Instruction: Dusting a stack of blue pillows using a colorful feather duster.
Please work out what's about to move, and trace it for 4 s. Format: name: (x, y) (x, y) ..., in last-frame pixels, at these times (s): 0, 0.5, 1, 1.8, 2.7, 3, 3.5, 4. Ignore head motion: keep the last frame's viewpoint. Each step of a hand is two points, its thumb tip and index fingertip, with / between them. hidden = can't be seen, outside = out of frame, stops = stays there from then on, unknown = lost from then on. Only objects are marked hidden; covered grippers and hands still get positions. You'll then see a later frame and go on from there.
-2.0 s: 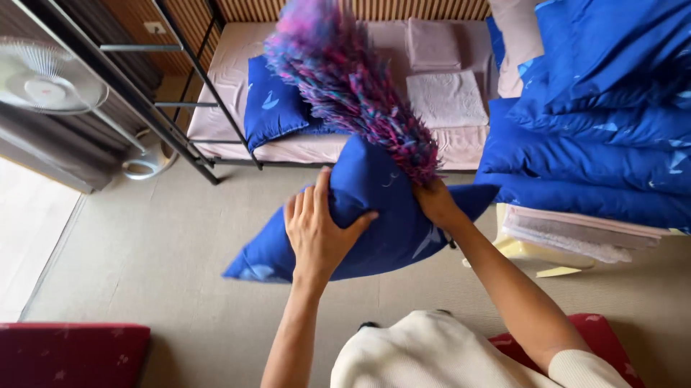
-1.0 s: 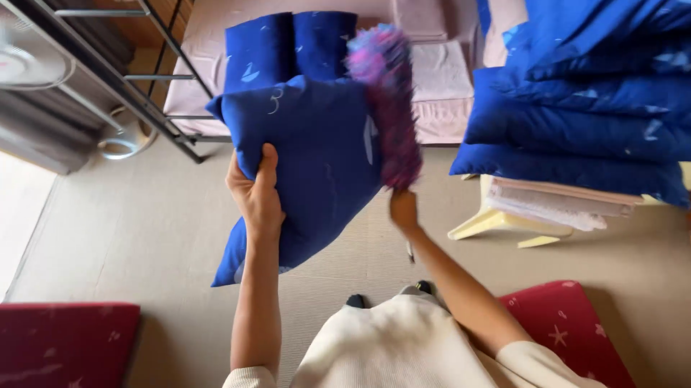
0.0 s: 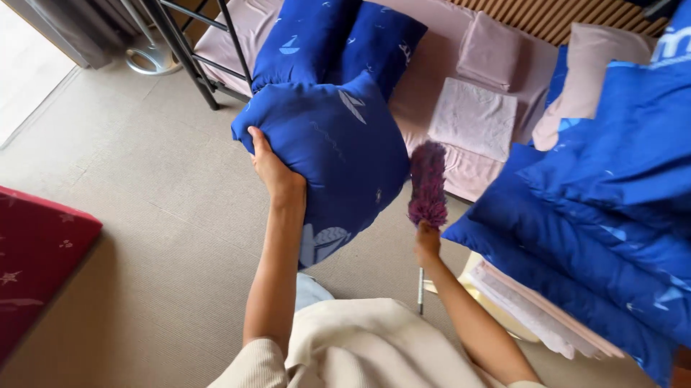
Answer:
pink, purple and blue feather duster: (428, 189) (345, 83) (410, 0) (383, 136) (531, 376) outside outside (628, 134)
blue pillow with sailboat print: (329, 162) (292, 137) (327, 53) (359, 42) stops
blue pillow with sailboat, anchor and logo print: (648, 129) (648, 129) (648, 129) (648, 129) (648, 129) (648, 129) outside outside
left hand: (254, 119)/(262, 129) (190, 65)/(226, 72) outside (306, 107)/(309, 112) (455, 309)/(453, 313) (560, 183)/(559, 186) (678, 126)/(665, 93) (551, 150)/(565, 151)
right hand: (420, 222)/(415, 235) (337, 110)/(330, 137) (357, 27)/(362, 46) (354, 163)/(349, 173) outside/(434, 379) (555, 346)/(537, 349) (662, 263)/(666, 270) (664, 244)/(665, 255)

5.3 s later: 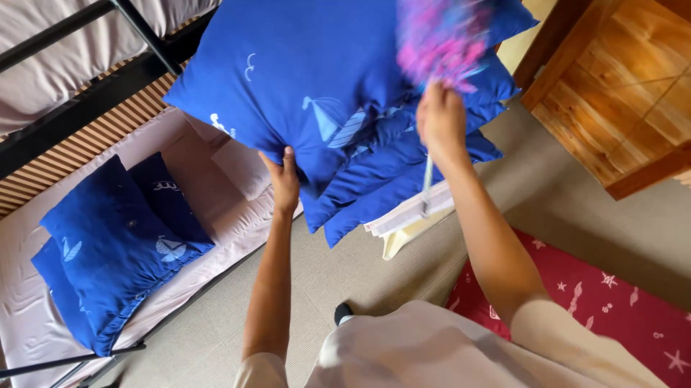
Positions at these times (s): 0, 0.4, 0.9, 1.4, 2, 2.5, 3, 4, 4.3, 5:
pink, purple and blue feather duster: (443, 38) (224, 107) (290, 46) (384, 55) (426, 40) (335, 69) (414, 29) outside (300, 132) (460, 25)
blue pillow with sailboat, anchor and logo print: (318, 70) (333, 54) (329, 79) (300, 65) (310, 46) stops
left hand: (293, 145)/(266, 133) (304, 164)/(290, 150) (316, 155)/(292, 144) (272, 148)/(216, 134) (349, 96)/(323, 63) (340, 100)/(326, 75) (389, 73)/(381, 37) (389, 71)/(386, 27) (380, 78)/(383, 44) (391, 133)/(400, 106)
right hand: (434, 82)/(424, 111) (326, 177)/(336, 179) (354, 118)/(368, 135) (397, 133)/(403, 155) (444, 116)/(447, 121) (415, 132)/(419, 144) (421, 140)/(421, 153) (508, 52)/(492, 61) (397, 117)/(405, 123) (460, 36)/(453, 58)

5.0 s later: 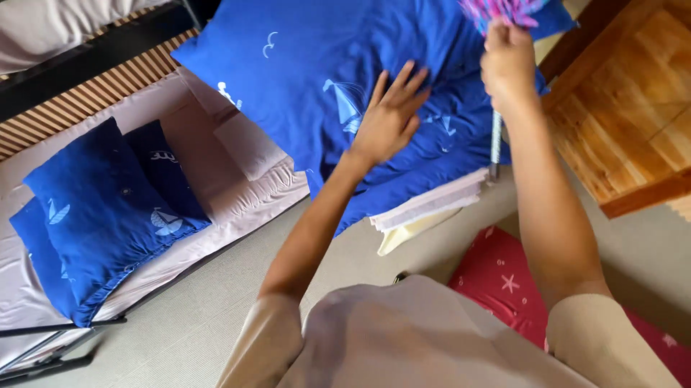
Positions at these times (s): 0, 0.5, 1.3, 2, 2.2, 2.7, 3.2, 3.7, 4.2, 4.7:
pink, purple and blue feather duster: (502, 11) (296, 69) (629, 3) outside outside outside outside (519, 30) (217, 247) (207, 307)
blue pillow with sailboat, anchor and logo print: (335, 65) (386, 39) outside outside outside outside (366, 12) (289, 64) (277, 302) (188, 293)
left hand: (415, 118)/(428, 90) (325, 142)/(271, 144) (416, 116)/(419, 93) outside (485, 26)/outside (484, 38)/(498, 13) (465, 40)/(480, 6) (254, 162)/(258, 159) (181, 364)/(191, 362) (108, 364)/(132, 368)
right hand: (499, 23)/(488, 46) (369, 142)/(371, 155) (541, 58)/(531, 72) (536, 47)/(534, 59) outside outside/(538, 5) outside (477, 116)/(456, 133) (347, 247)/(352, 259) (300, 233)/(313, 245)

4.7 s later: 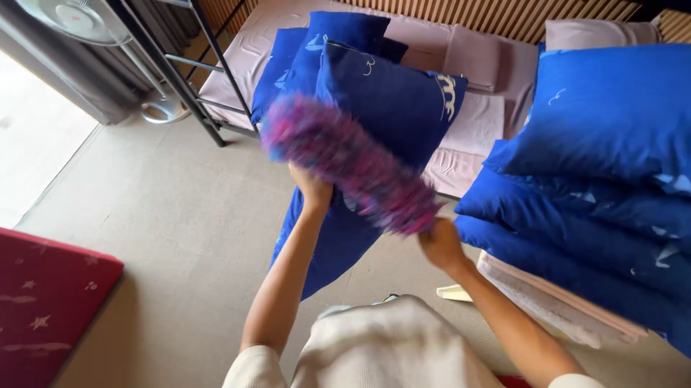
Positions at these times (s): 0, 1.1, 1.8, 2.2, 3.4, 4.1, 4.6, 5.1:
pink, purple and blue feather duster: (351, 167) (528, 205) (406, 62) (428, 164) (471, 142) (319, 47) (429, 160) (492, 175)
blue pillow with sailboat, anchor and logo print: (362, 145) (345, 185) (353, 222) (350, 198) (220, 148) (309, 182) (340, 206) (324, 196)
left hand: (319, 129)/(323, 145) (313, 140)/(314, 143) (362, 194)/(347, 153) (364, 128)/(361, 127) (83, 73)/(100, 75) (288, 167)/(271, 108) (334, 103)/(328, 109) (280, 125)/(274, 139)
right hand: (447, 187)/(444, 203) (460, 234)/(454, 243) (354, 174)/(361, 172) (385, 254)/(384, 259) (431, 192)/(420, 206) (336, 134)/(351, 139) (406, 255)/(401, 266) (431, 252)/(419, 258)

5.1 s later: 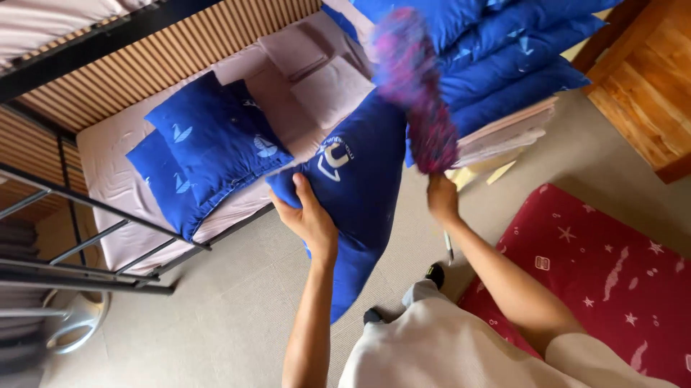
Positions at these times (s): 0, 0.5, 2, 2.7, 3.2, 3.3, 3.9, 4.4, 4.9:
pink, purple and blue feather duster: (417, 92) (347, 77) (371, 192) (355, 153) (332, 6) (340, 14) (311, 51) (352, 167) (454, 112)
blue pillow with sailboat, anchor and logo print: (356, 194) (335, 207) (282, 228) (331, 212) (318, 108) (325, 113) (275, 97) stops
left hand: (295, 169)/(296, 185) (252, 207)/(221, 219) (207, 281)/(233, 271) (248, 167)/(266, 174) (239, 86)/(254, 81) (244, 72)/(258, 67) (278, 130)/(273, 137) (324, 199)/(326, 199) (406, 174)/(412, 176)
right hand: (433, 173)/(429, 185) (392, 170)/(390, 174) (379, 211)/(373, 236) (350, 163)/(354, 177) (336, 42)/(340, 57) (346, 46)/(347, 57) (335, 83)/(340, 88) (384, 186)/(387, 194) (480, 182)/(479, 183)

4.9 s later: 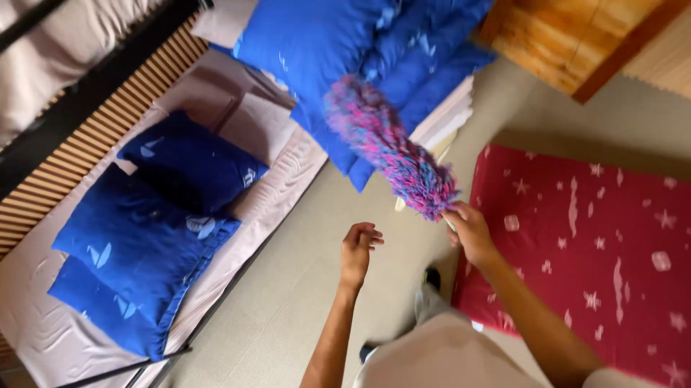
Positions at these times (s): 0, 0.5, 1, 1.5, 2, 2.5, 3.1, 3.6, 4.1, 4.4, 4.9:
pink, purple and blue feather duster: (391, 149) outside (311, 49) (309, 21) (328, 32) (328, 52) (315, 57) outside outside outside outside
left hand: (368, 231)/(374, 228) (353, 113)/(342, 105) (375, 65)/(361, 36) (369, 91)/(372, 85) (364, 83)/(360, 60) (346, 112)/(348, 97) (301, 98)/(270, 104) (338, 105)/(341, 102) (338, 65)/(315, 54) (384, 62)/(356, 11) (374, 73)/(354, 26)
right hand: (443, 212)/(443, 213) (490, 57)/(489, 46) (386, 68)/(372, 63) (389, 52)/(372, 45) (411, 71)/(395, 65) (403, 83)/(390, 78) (390, 100)/(391, 104) (396, 16)/(388, 5) (410, 11)/(404, 5) (428, 8)/outside outside

